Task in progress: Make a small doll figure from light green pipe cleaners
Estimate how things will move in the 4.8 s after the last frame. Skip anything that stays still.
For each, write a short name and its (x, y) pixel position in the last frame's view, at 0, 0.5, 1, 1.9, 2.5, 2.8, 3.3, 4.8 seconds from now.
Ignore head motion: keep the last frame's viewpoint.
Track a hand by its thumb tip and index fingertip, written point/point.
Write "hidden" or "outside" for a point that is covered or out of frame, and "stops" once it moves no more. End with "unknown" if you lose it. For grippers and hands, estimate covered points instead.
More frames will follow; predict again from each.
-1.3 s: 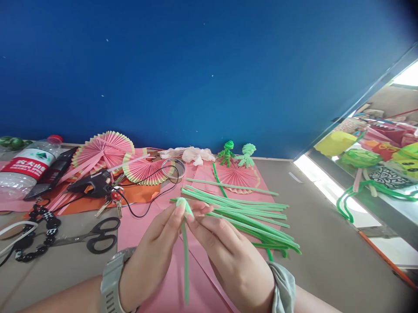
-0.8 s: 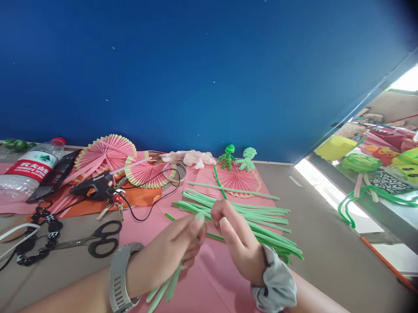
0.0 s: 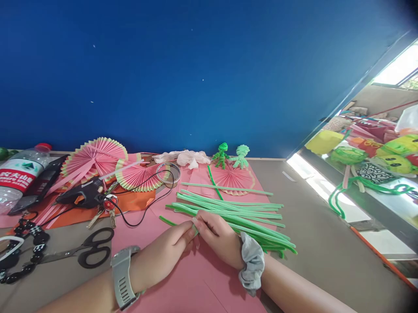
folded bundle of light green pipe cleaners: (194, 231) (191, 233) (195, 240) (205, 221) (211, 219) (203, 234) (205, 228) (191, 230)
left hand: (194, 229)/(199, 243) (200, 229)/(204, 239) (204, 236)/(209, 255) (204, 239)/(202, 255) (202, 244)/(214, 251) (193, 221)/(210, 242) (202, 235)/(204, 262) (191, 225)/(198, 216)
right hand: (195, 220)/(204, 232) (195, 219)/(203, 235) (204, 217)/(200, 220) (216, 193)/(202, 203) (223, 189)/(215, 187) (206, 201)/(196, 203) (217, 198)/(201, 195) (197, 214)/(201, 222)

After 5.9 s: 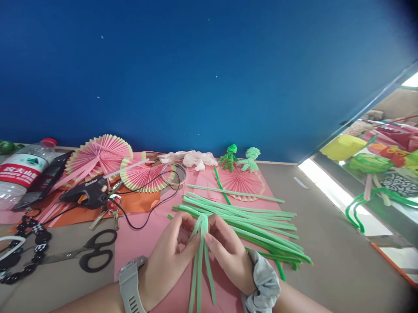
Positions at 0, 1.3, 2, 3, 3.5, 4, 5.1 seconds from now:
folded bundle of light green pipe cleaners: (201, 246) (199, 255) (199, 249) (200, 260) (196, 253) (203, 244) (206, 232)
left hand: (201, 233)/(202, 227) (197, 227)/(200, 232) (199, 226)/(207, 228) (209, 246)/(221, 275) (204, 238)/(204, 262) (203, 236)/(210, 251) (202, 232)/(209, 250)
right hand: (205, 231)/(205, 238) (205, 229)/(206, 240) (206, 221)/(206, 226) (206, 230)/(192, 233) (211, 224)/(195, 229) (215, 220)/(203, 227) (215, 218)/(209, 224)

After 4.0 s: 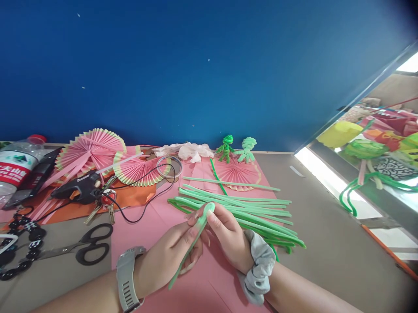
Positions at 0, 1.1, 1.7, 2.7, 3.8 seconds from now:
folded bundle of light green pipe cleaners: (197, 233) (201, 222) (191, 219) (199, 217) (196, 218)
left hand: (197, 226)/(204, 240) (197, 222)/(204, 239) (191, 217)/(193, 236) (193, 219)/(194, 237) (200, 228)/(202, 226)
right hand: (208, 210)/(197, 217) (209, 208)/(203, 214) (196, 220)/(188, 215) (198, 216)/(195, 215) (201, 212)/(195, 211)

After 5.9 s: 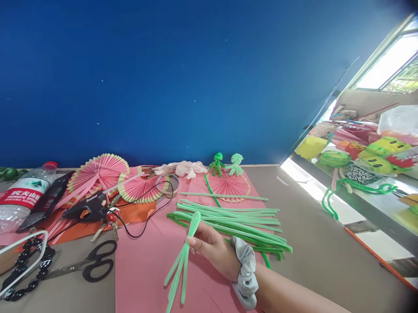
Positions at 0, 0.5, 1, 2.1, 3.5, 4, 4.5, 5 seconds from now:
folded bundle of light green pipe cleaners: (187, 245) (188, 240) (188, 237) (171, 217) hidden (184, 231) (186, 233) (185, 260)
right hand: (188, 239)/(189, 241) (189, 238)/(187, 236) (189, 237)/(189, 236) (199, 228)/(189, 219) (199, 226)/(197, 229) (195, 238)/(188, 239) (192, 245)/(189, 249) (195, 256)/(186, 259)

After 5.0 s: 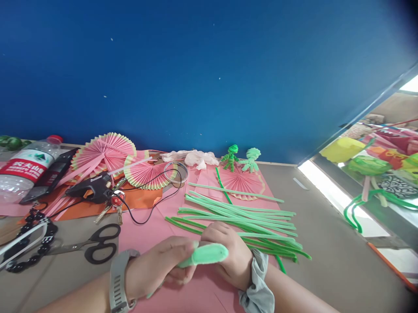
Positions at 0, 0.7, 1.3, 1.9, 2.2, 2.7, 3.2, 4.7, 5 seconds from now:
folded bundle of light green pipe cleaners: (196, 257) (198, 282) (187, 241) (190, 257) (195, 275) outside (198, 243) (200, 232) (202, 231)
single light green pipe cleaner: (250, 235) (259, 231) (260, 264) (258, 257) (253, 251) (249, 242) (246, 232) (253, 238) (255, 238)
left hand: (194, 240)/(187, 268) (194, 271)/(179, 297) (192, 229)/(186, 248) (193, 236)/(187, 253) (202, 255)/(184, 282) (211, 308)/(201, 298) (201, 249)/(215, 241) (198, 246)/(194, 241) (192, 242)/(194, 239)
right hand: (207, 254)/(196, 255) (213, 259)/(212, 271) (199, 255)/(185, 240) (199, 279)/(187, 283) (194, 299)/(187, 295) outside (218, 260)/(205, 268) (209, 240)/(196, 231) (211, 241)/(194, 230)

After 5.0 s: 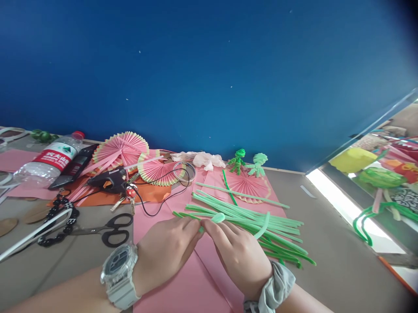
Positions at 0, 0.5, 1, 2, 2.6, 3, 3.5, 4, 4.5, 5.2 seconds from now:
folded bundle of light green pipe cleaners: (208, 224) (208, 225) (205, 227) (201, 220) (195, 223) (192, 223) (200, 218) (206, 260) (197, 219) (207, 270)
single light green pipe cleaner: (259, 234) (257, 237) (255, 235) (249, 232) (246, 238) (250, 237) (247, 237) (209, 251) (254, 232) (208, 256)
left hand: (199, 233)/(200, 232) (195, 233)/(195, 240) (202, 220)/(199, 241) (195, 218)/(197, 234) (194, 216)/(193, 231) (191, 219)/(196, 233) (196, 221)/(201, 237) (202, 258)/(195, 273) (194, 216)/(188, 235) (203, 268)/(191, 282)
right hand: (216, 234)/(201, 223) (216, 234)/(201, 227) (215, 237)/(201, 227) (214, 233)/(212, 227) (200, 245)/(197, 248) (209, 228)/(207, 232) (208, 230)/(206, 238) (212, 242)/(210, 250) (213, 234)/(198, 224) (209, 253)/(210, 259)

